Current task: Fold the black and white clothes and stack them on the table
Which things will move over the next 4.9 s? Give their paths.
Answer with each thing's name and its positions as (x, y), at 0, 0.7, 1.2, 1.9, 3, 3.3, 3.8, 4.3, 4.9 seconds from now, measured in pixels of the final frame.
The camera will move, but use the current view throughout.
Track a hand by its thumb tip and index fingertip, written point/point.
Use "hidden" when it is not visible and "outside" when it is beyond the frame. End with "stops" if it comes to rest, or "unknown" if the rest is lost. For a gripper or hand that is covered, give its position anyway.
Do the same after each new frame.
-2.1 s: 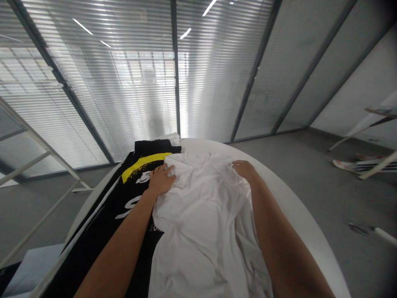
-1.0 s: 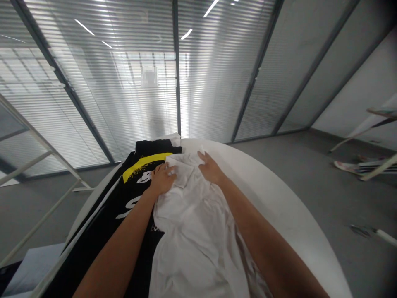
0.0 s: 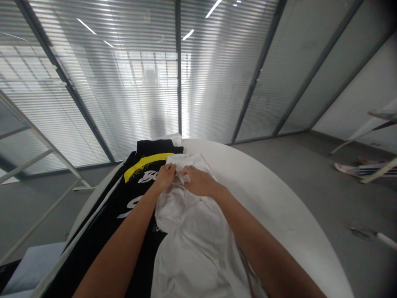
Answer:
left hand: (175, 164)/(174, 173) (180, 168)/(179, 168) (175, 167)/(178, 159) (174, 160)/(177, 152) (173, 164)/(174, 157) (174, 161)/(171, 153) (182, 179)/(186, 164) (176, 180)/(181, 179) (175, 176)/(173, 173)
right hand: (187, 184)/(183, 176) (193, 189)/(190, 187) (191, 186)/(189, 185) (192, 184)/(186, 181) (192, 183)/(188, 183) (193, 182)/(190, 181) (192, 176)/(190, 177) (188, 180)/(185, 181) (183, 188)/(181, 189)

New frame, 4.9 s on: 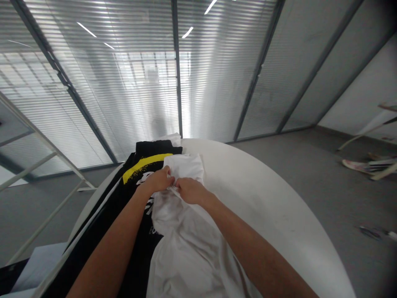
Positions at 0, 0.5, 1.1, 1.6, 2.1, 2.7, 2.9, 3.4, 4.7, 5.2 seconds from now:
white T-shirt: (191, 228) (193, 227) (193, 227) (193, 227) (194, 228) (191, 235) (191, 234) (192, 234) (203, 222) (207, 213)
left hand: (172, 177)/(170, 174) (172, 176)/(170, 170) (170, 178)/(172, 170) (178, 175)/(180, 171) (175, 173)/(177, 169) (178, 180)/(179, 170) (176, 180)/(180, 169) (179, 180)/(183, 173) (194, 185)/(196, 175) (198, 191)/(203, 178)
right hand: (179, 189)/(178, 190) (186, 176)/(187, 179) (189, 178)/(191, 169) (197, 175)/(203, 165) (201, 184)/(202, 173) (204, 227)/(200, 209) (207, 222)/(200, 208) (212, 217)/(208, 204) (212, 183)/(210, 181) (216, 180)/(212, 173)

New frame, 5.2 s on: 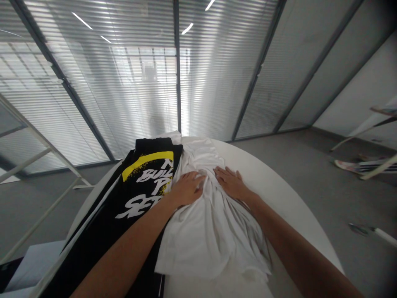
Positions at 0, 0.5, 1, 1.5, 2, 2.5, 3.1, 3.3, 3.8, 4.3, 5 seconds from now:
white T-shirt: (209, 210) (206, 209) (210, 192) (210, 194) (209, 198) (208, 199) (211, 197) (211, 197) (207, 193) (208, 194) (204, 191)
left hand: (201, 188)/(206, 176) (198, 185)/(197, 174) (205, 195)/(208, 181) (196, 192)/(199, 181) (201, 182)/(206, 172) (199, 180)/(204, 176) (208, 182)/(210, 170) (205, 179)/(207, 176) (201, 189)/(205, 184) (203, 186)/(208, 184) (193, 175)/(193, 164)
right hand: (217, 178)/(214, 171) (210, 188)/(215, 177) (223, 176)/(225, 168) (223, 176)/(219, 175) (209, 177)/(206, 175) (214, 193)/(214, 186) (212, 176)/(213, 184) (212, 185)/(212, 189) (231, 198)/(221, 188) (225, 191)/(220, 186) (223, 223)/(203, 193)

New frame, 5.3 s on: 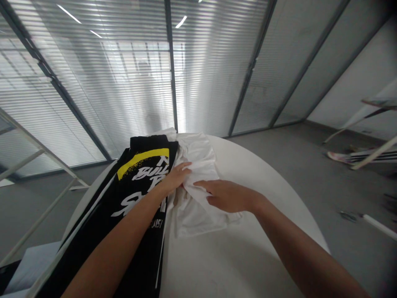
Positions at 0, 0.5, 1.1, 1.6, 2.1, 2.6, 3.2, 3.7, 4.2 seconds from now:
left hand: (192, 171)/(193, 163) (190, 175)/(190, 163) (200, 190)/(203, 172) (204, 192)/(203, 166) (198, 171)/(199, 160) (184, 161)/(186, 160) (179, 219)/(190, 226) (191, 200)/(176, 208) (183, 217)/(175, 218)
right hand: (211, 199)/(194, 184) (210, 203)/(201, 189) (207, 177)/(211, 184) (208, 170)/(210, 175) unknown

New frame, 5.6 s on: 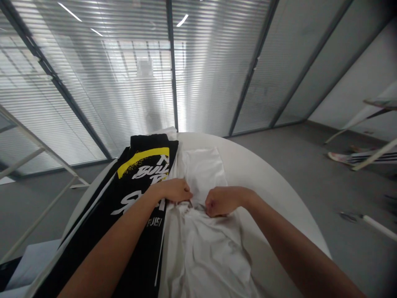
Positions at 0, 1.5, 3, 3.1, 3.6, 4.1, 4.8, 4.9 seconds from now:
left hand: (193, 195)/(187, 199) (180, 173)/(179, 169) (176, 172)/(182, 160) (175, 172)/(182, 161) (179, 169)/(185, 161) (188, 177)/(190, 165) (183, 171)/(188, 165) (184, 171)/(186, 164)
right hand: (212, 212)/(215, 217) (217, 168)/(216, 163) (222, 168)/(217, 163) (224, 168)/(218, 163) (211, 171)/(204, 165) (213, 173)/(204, 168) (213, 170)/(208, 162) (215, 169)/(210, 161)

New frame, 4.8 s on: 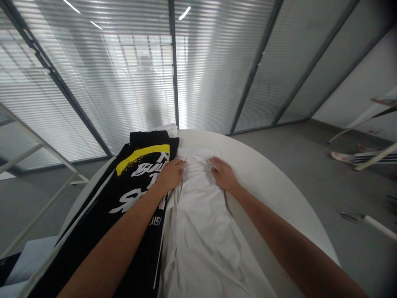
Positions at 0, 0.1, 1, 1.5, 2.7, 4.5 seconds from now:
left hand: (182, 170)/(187, 163) (183, 169)/(186, 162) (183, 172)/(188, 166) (185, 170)/(185, 161) (184, 171)/(187, 164) (178, 157)/(177, 154)
right hand: (214, 168)/(208, 161) (216, 167)/(211, 160) (212, 168)/(208, 165) (216, 168)/(213, 162) (215, 166)/(212, 160) (218, 161)/(218, 154)

